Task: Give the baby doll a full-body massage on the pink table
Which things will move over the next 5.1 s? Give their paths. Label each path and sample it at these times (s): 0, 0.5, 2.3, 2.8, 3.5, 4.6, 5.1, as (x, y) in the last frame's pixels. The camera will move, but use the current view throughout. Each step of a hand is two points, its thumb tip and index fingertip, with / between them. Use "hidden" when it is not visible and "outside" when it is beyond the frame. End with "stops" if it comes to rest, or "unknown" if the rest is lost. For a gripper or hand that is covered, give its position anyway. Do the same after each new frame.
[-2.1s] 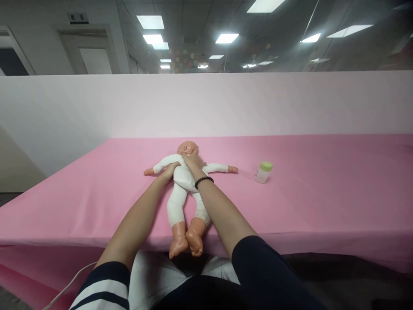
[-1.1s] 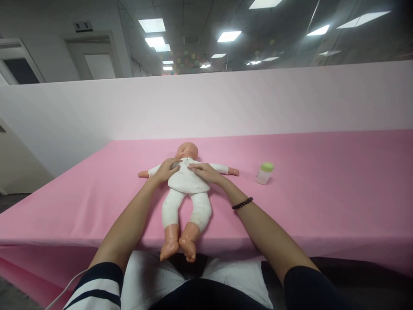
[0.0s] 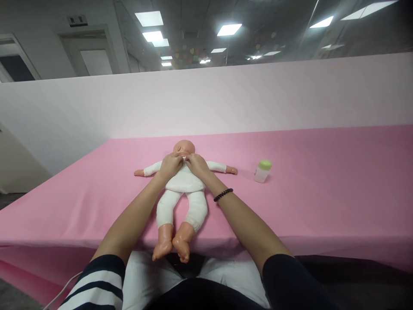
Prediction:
left hand: (181, 161)/(184, 161) (182, 167)/(182, 169) (180, 175)/(182, 174) (180, 177)/(179, 176) (180, 183)/(179, 181) (181, 189)/(179, 184) (181, 181)/(181, 178)
right hand: (187, 160)/(185, 161) (188, 165)/(185, 167) (188, 174)/(188, 176) (188, 174)/(189, 176) (187, 180)/(188, 182) unknown

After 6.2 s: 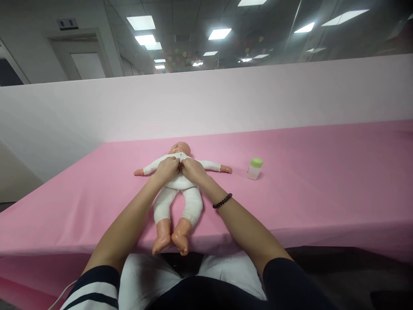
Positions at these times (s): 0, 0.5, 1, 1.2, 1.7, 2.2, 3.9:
left hand: (178, 166)/(179, 166) (177, 163)/(179, 163) (176, 163)/(177, 165) (174, 161)/(176, 157) (177, 161)/(178, 161) (177, 159)/(180, 157) unknown
right hand: (185, 166)/(181, 168) (184, 164)/(180, 165) (185, 165)/(181, 168) (184, 162)/(181, 162) (185, 162)/(181, 165) (184, 160)/(181, 159) (170, 154)/(189, 141)

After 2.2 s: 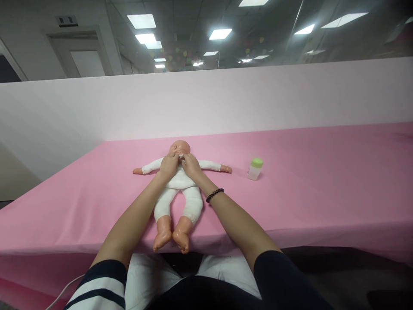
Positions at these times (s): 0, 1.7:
right hand: (184, 160)/(181, 159) (170, 153)/(189, 141)

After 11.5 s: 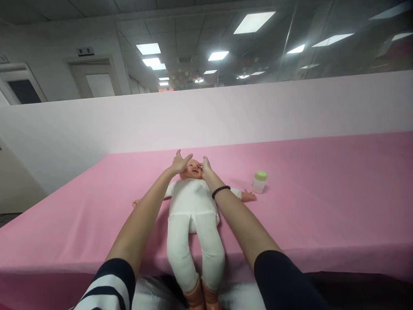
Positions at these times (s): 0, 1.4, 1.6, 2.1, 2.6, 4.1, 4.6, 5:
baby doll with white cloth body: (192, 207) (184, 192) stops
left hand: (191, 155)/(181, 150) (179, 158)/(181, 154) (181, 158)/(181, 154) (184, 162)/(179, 154) (183, 160)/(179, 154) (178, 156)/(176, 153) stops

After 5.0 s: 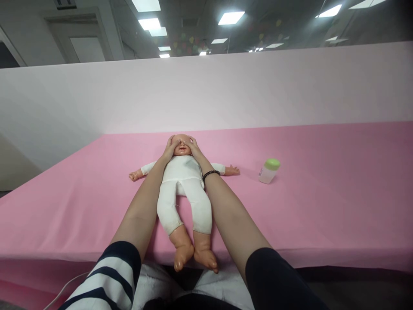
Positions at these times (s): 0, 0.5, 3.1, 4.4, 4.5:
right hand: (184, 141)/(187, 136) (185, 139)/(186, 137) (186, 138)/(186, 136) (185, 152)/(191, 137) (185, 152)/(191, 137)

